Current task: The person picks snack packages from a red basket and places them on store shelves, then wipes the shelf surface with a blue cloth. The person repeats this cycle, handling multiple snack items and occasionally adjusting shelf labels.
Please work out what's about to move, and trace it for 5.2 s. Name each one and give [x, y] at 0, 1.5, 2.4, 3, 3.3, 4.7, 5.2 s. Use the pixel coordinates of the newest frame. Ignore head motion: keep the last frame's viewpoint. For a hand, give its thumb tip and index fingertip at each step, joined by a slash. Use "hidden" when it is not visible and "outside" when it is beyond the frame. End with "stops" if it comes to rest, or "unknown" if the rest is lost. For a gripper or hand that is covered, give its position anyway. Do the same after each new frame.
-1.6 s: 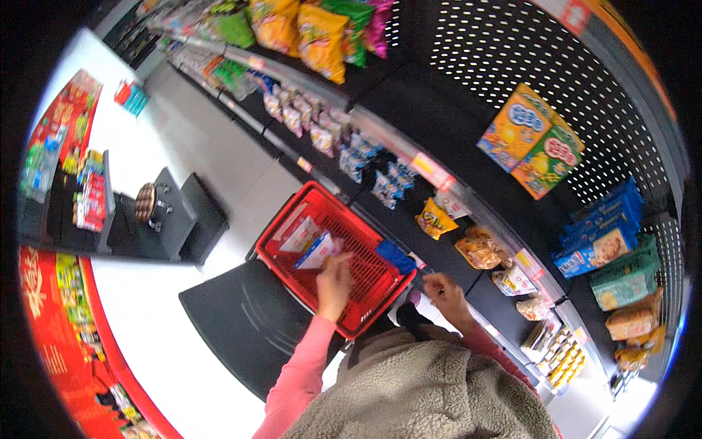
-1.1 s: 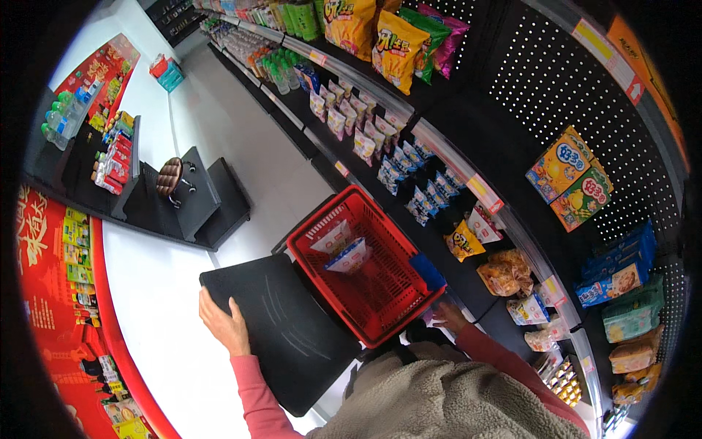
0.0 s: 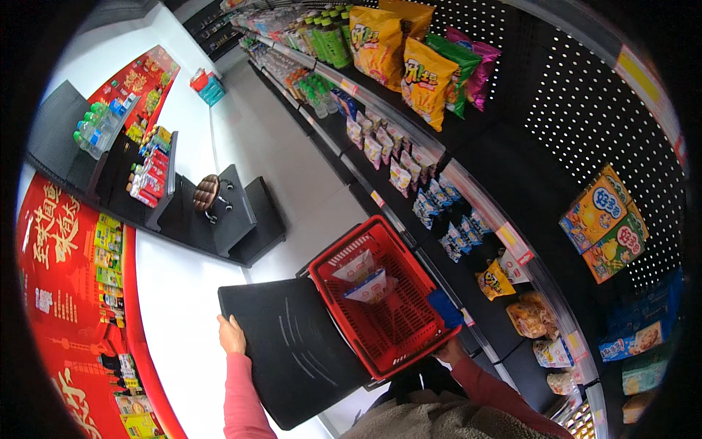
black office chair: [293, 346] [262, 323] [256, 273] [240, 240] stops
red shopping basket: [384, 296] [352, 262] [342, 232] stops
white snack bag with blue top: [370, 288] [370, 288] [370, 288] [370, 288] [333, 223] [469, 131] [525, 155]
left hand: [231, 315]/[224, 319] [201, 296]/[199, 302] [207, 247]/[205, 252] [287, 229]/[282, 219] [323, 232]/[319, 212] [440, 95]/[439, 87] [519, 108]/[521, 95]
right hand: [447, 326]/[433, 330] [415, 290]/[406, 294] [400, 262]/[392, 267] [411, 289]/[409, 297] [418, 312]/[415, 318] [463, 192]/[512, 150] [518, 170]/[546, 156]

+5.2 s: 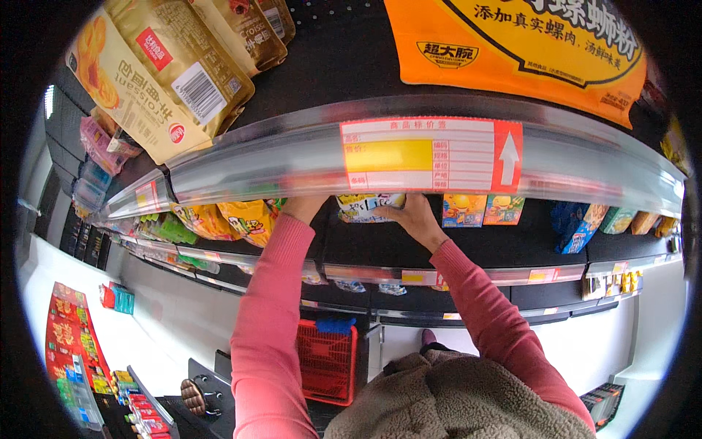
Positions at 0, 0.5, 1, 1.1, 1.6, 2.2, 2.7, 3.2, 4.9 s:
white snack bag with blue top: [370, 205] [374, 202] [371, 176] [360, 131] stops
white snack bag with red top: [276, 351] [276, 351] [276, 351] [276, 351] [276, 351] [291, 352] [287, 355] [273, 335] [370, 199]
left hand: [335, 168]/[330, 154] [346, 191]/[335, 180] [361, 202]/[343, 181] [354, 225]/[340, 205] [299, 352]/[290, 347] [284, 363]/[277, 362] [280, 364]/[279, 364] [242, 344]/[240, 341] [360, 230]/[338, 200]
right hand: [377, 216]/[388, 179] [390, 198]/[395, 180] [398, 193]/[413, 174] [405, 202]/[420, 181] [389, 228]/[400, 227] [399, 227]/[410, 230] [387, 234]/[397, 241] [371, 238]/[380, 241] [389, 237]/[408, 210]

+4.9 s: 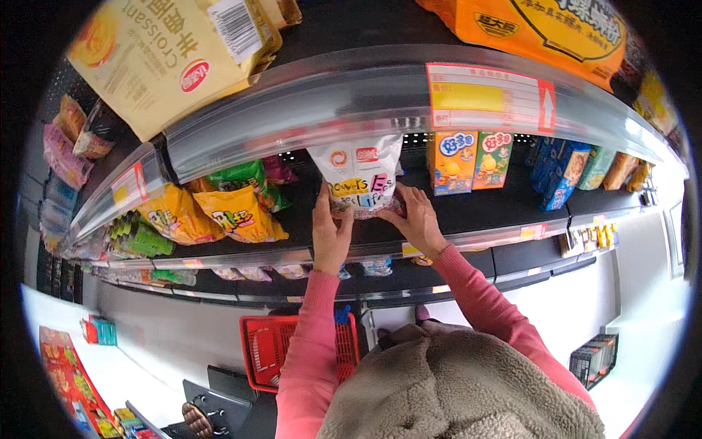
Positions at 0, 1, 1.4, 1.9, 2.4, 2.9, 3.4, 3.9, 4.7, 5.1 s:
small yellow chip bag: [240, 214] [240, 214] [240, 214] [246, 218] [228, 299] [313, 365] [337, 364] [328, 372] stops
green chip bag: [247, 180] [247, 180] [247, 180] [247, 180] [247, 180] [247, 180] [247, 180] [247, 180] [246, 200] [216, 306]
left hand: [350, 210]/[324, 182] [351, 209]/[323, 184] [346, 219]/[320, 193] [226, 204]/[225, 181] [196, 310]/[194, 311] [304, 374]/[303, 377] [345, 370]/[336, 367] [256, 287]/[254, 282] [208, 192]/[205, 188] [189, 318]/[188, 321]
right hand: [380, 213]/[396, 184] [383, 209]/[400, 176] [394, 209]/[406, 181] [392, 275]/[384, 263] [399, 292]/[392, 287] [414, 321]/[409, 317] [422, 325]/[416, 319] [413, 324]/[409, 319] [417, 322]/[414, 315] [410, 323]/[405, 317]

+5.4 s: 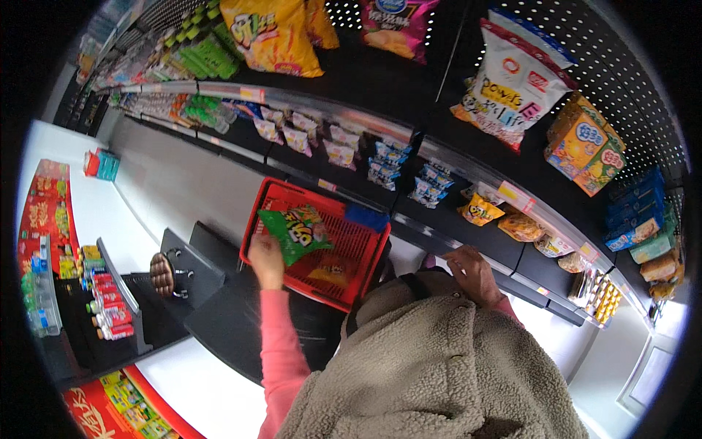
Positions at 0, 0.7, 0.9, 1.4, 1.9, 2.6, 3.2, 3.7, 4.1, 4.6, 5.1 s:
green chip bag: [296, 232] [336, 256] stops
magenta chip bag: [396, 24] [396, 24] [396, 24] [396, 24] [388, 29] [287, 211] [324, 236] [340, 242] [338, 244] [346, 239] [346, 239]
left hand: [273, 239]/[271, 240] [345, 269]/[334, 263] [326, 239]/[324, 238] [365, 26]/[367, 16] outside [262, 208]/[257, 206] [309, 239]/[311, 242] [341, 238]/[338, 240] [343, 241]/[343, 244] [362, 232]/[359, 232] [537, 189]/[538, 142]
right hand: [450, 264]/[447, 259] [456, 271]/[455, 266] [453, 269]/[454, 263] [453, 267]/[453, 261] [463, 271]/[465, 267] [445, 259]/[442, 255] [454, 271]/[452, 264] [453, 277]/[451, 271] [446, 282]/[447, 274] [465, 263]/[466, 253] [587, 214]/[603, 203]

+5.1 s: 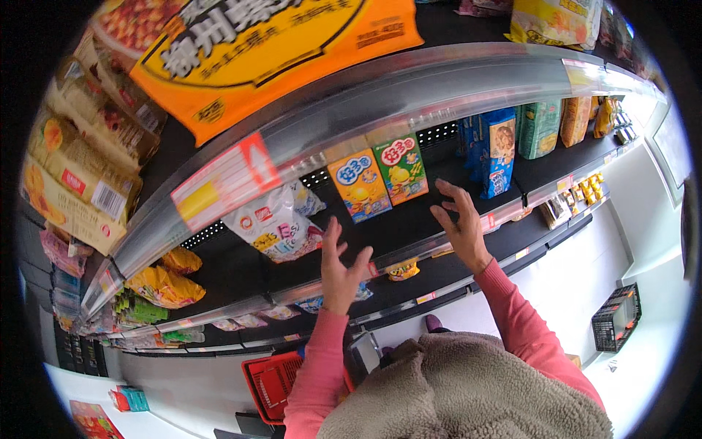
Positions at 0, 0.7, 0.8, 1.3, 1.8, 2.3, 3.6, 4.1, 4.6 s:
large yellow chip bag: [165, 286] [165, 286] [165, 286] [165, 286] [165, 286] [165, 286] [161, 288] [156, 302] [167, 380]
bunch of orange and green biscuit boxes: [380, 178] [387, 193] [386, 194] [391, 196] [391, 185] [381, 168] stops
left hand: [367, 251]/[335, 220] [362, 208]/[348, 196] [360, 209]/[344, 193] [364, 210]/[350, 195] [372, 211]/[345, 189] [364, 313]/[345, 295] [143, 278]/[133, 264] [137, 283]/[134, 280] [156, 374]/[153, 373]
right hand: [433, 211]/[439, 183] [409, 184]/[414, 159] [409, 183]/[414, 158] [414, 182]/[419, 161] [422, 181]/[424, 159] [423, 228]/[418, 212] [262, 301]/[246, 282] [259, 301]/[244, 282] [258, 295]/[241, 278]

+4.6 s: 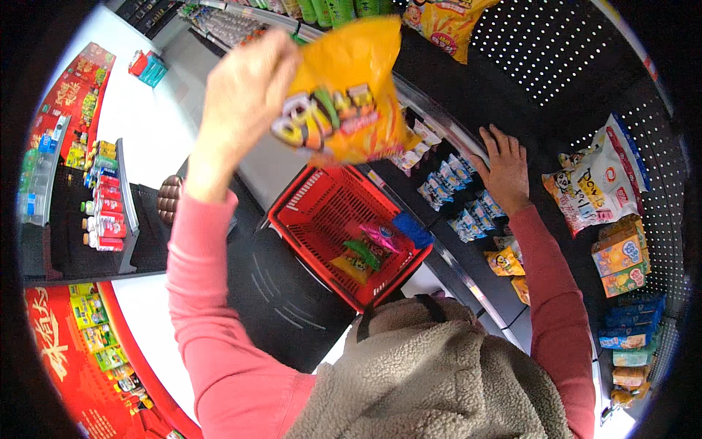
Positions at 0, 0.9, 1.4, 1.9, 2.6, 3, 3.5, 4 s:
large yellow chip bag: [342, 97] [329, 202] [325, 194] [334, 192] stops
large yellow chip bag: [444, 22] [444, 22] [444, 22] [444, 22] [436, 18] [403, 10] [324, 193] [338, 216]
left hand: [295, 60]/[288, 55] [311, 199]/[308, 201] [305, 191]/[301, 183] [405, 40]/[405, 23] outside outside [296, 179]/[288, 180] [321, 212]/[316, 211]

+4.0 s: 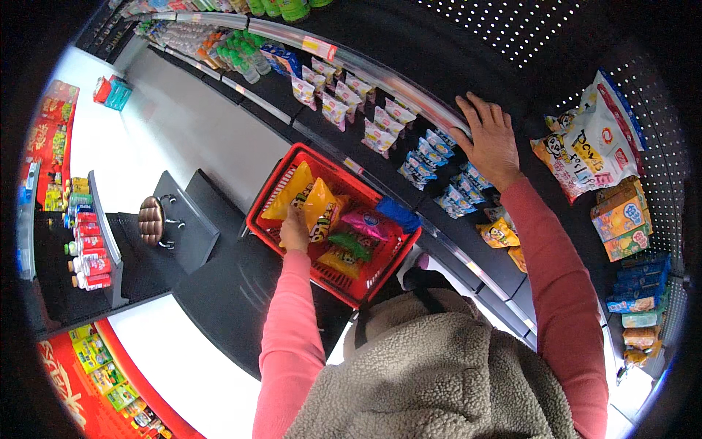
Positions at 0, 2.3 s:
blue cloth: [398, 215] [359, 57]
large yellow chip bag: [319, 211] [339, 203]
left hand: [300, 210]/[295, 209] [359, 74]/[363, 48]
right hand: [454, 128]/[462, 98] [440, 125]/[451, 97]

